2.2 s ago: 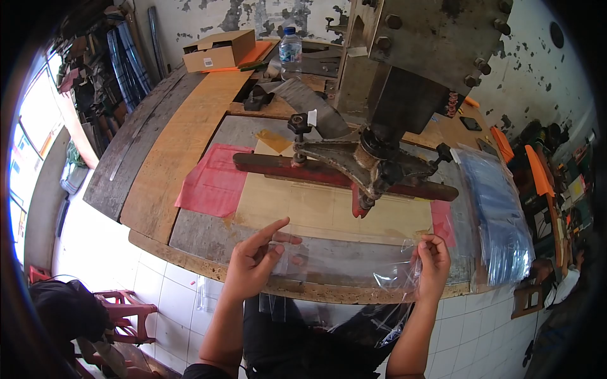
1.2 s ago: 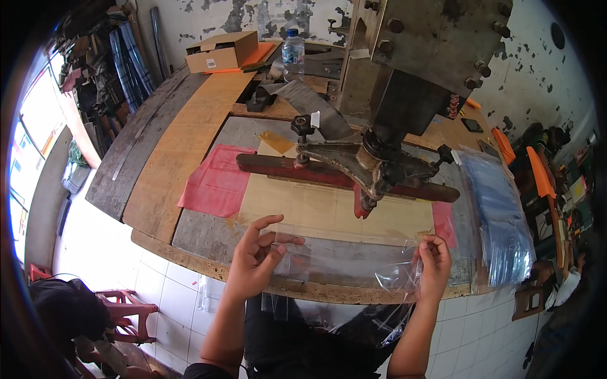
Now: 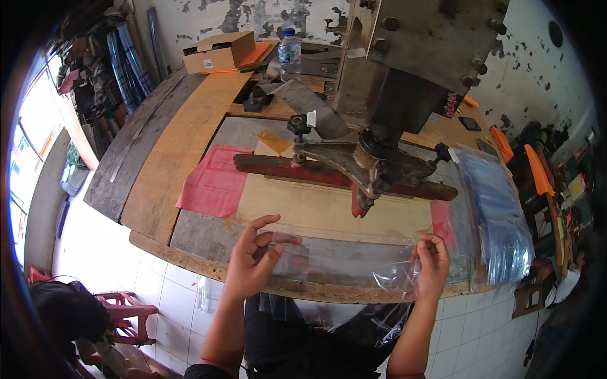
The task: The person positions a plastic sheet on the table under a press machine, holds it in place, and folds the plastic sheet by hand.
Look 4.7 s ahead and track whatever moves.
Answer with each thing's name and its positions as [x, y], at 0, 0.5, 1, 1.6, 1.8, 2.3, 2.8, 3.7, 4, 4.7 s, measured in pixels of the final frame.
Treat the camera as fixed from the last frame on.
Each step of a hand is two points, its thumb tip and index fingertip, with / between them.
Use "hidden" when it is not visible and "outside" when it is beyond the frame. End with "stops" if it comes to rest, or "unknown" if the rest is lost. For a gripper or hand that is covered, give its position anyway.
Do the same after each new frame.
clear plastic sheet: [343, 270] [346, 269] [347, 270] [343, 268] [342, 268] [355, 282] [353, 275] [332, 277] stops
left hand: [279, 247]/[276, 219] [277, 243]/[270, 213] [273, 240]/[268, 212] [266, 232]/[260, 211] [264, 231]/[266, 216] [273, 259]/[272, 237] [273, 283]/[270, 263] [268, 258]/[273, 230] [259, 250]/[274, 246] [256, 247]/[276, 256]
right hand: [420, 243]/[422, 238] [422, 244]/[422, 239] [428, 244]/[424, 241] [420, 253]/[418, 238] [420, 257]/[417, 238] [434, 279]/[444, 265] [410, 307]/[430, 306] [396, 286]/[413, 263] [404, 280]/[409, 253] [409, 280]/[408, 261]

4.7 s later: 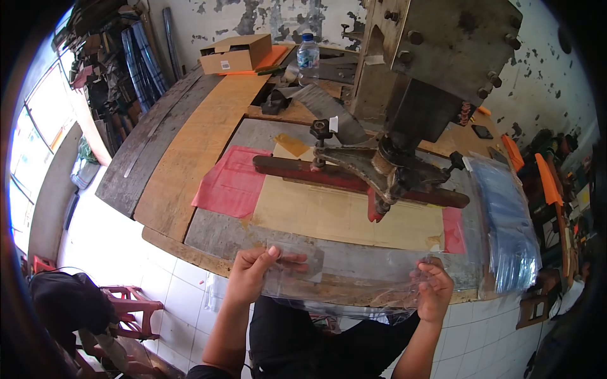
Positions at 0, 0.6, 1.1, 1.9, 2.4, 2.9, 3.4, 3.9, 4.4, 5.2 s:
clear plastic sheet: [343, 281] [375, 273] [483, 248] [480, 291] [438, 376] [376, 353] [364, 339] [375, 344] [393, 351] [388, 349]
left hand: [273, 248]/[293, 257] [261, 262]/[288, 242] [372, 365]/[380, 331] [394, 358]/[394, 344] outside [314, 334]/[326, 359] [349, 313]/[360, 324] [363, 312]/[379, 334] [384, 359]/[398, 353] [380, 352]/[395, 340]
right hand: [421, 285]/[420, 267] [465, 284]/[454, 278] [516, 326]/[513, 316] [507, 359]/[523, 331] unknown

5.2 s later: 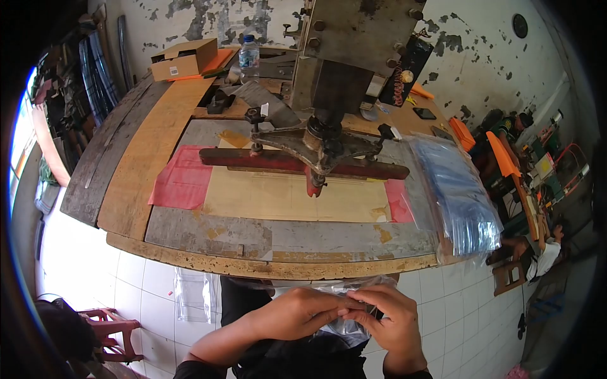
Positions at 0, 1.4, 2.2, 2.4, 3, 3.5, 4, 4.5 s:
clear plastic sheet: [347, 313] [336, 298] [312, 273] [303, 270] [332, 284] [317, 252] [320, 255] [321, 250]
left hand: [340, 317]/[352, 304] [261, 264]/[249, 241] [251, 225]/[241, 202] [246, 225]/[242, 215] [346, 264]/[344, 243] [298, 233]/[300, 228] [303, 241]/[297, 216] [301, 244]/[296, 220]
right hand: [345, 316]/[353, 289] [437, 244]/[431, 241] [380, 228]/[380, 218] [374, 260]/[370, 247] [362, 268]/[361, 257] [339, 233]/[334, 230] [341, 239]/[344, 220] [341, 241]/[346, 223]

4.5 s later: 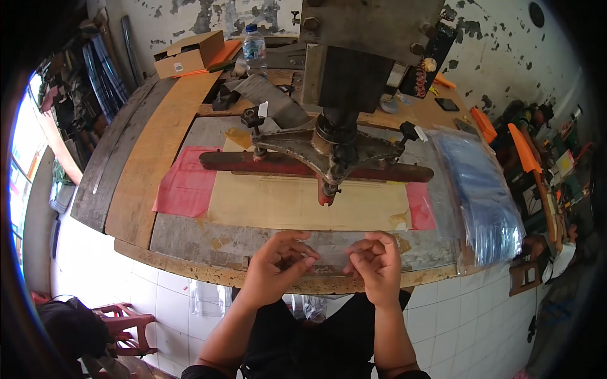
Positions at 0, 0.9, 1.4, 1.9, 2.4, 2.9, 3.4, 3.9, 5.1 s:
left hand: [309, 260]/[305, 233] [316, 267]/[310, 251] [300, 259]/[308, 251] [309, 264]/[307, 247] [312, 263]/[313, 252] [318, 267]/[313, 262] [319, 271]/[313, 267] stops
right hand: [355, 256]/[361, 236] [345, 264]/[346, 254] [345, 263]/[349, 255] [347, 260]/[349, 252] [348, 258]/[351, 250] [342, 265]/[345, 253] [340, 266]/[344, 252] [337, 271]/[344, 260] [347, 264]/[352, 255]

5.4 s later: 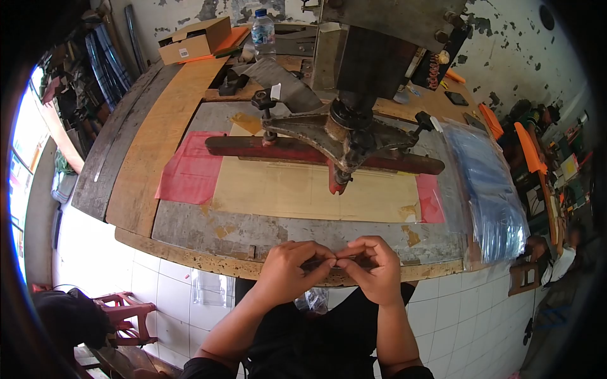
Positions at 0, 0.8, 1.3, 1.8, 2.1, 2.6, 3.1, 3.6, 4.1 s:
left hand: [331, 264]/[324, 260] [330, 258]/[326, 254] [328, 258]/[325, 254] [336, 262]/[331, 256] [333, 260]/[329, 259] [331, 260]/[329, 260] [324, 255]/[329, 256] [316, 252]/[321, 260] [334, 261]/[328, 256]
right hand: [344, 260]/[351, 244] [355, 255]/[371, 247] [356, 255]/[370, 246] [352, 257]/[361, 247] [352, 257]/[361, 249] [350, 258]/[359, 251] [352, 256]/[364, 250] [356, 254]/[369, 249] [344, 261]/[354, 257]

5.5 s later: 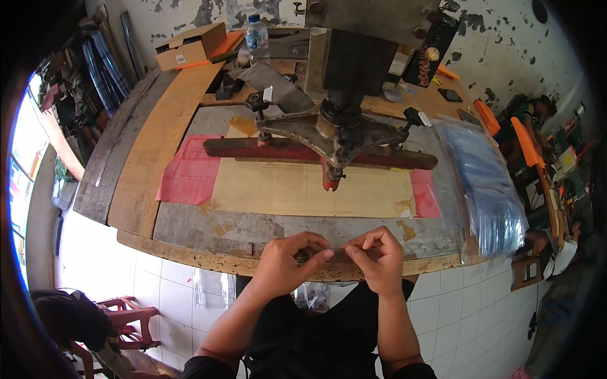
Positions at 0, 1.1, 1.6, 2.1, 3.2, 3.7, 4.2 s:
clear plastic sheet: [339, 260] [330, 243] [332, 243] [338, 243] [339, 242] [338, 251] [342, 253]
left hand: [330, 254]/[321, 246] [303, 227]/[303, 224] [307, 231]/[306, 226] [318, 230]/[307, 203] [314, 233]/[313, 221] [324, 245]/[322, 225] [334, 243]/[328, 238]
right hand: [350, 248]/[364, 246] [356, 223]/[369, 219] [353, 224]/[364, 221] [359, 233]/[367, 215] [361, 232]/[366, 218] [350, 236]/[356, 220] [349, 240]/[357, 234]

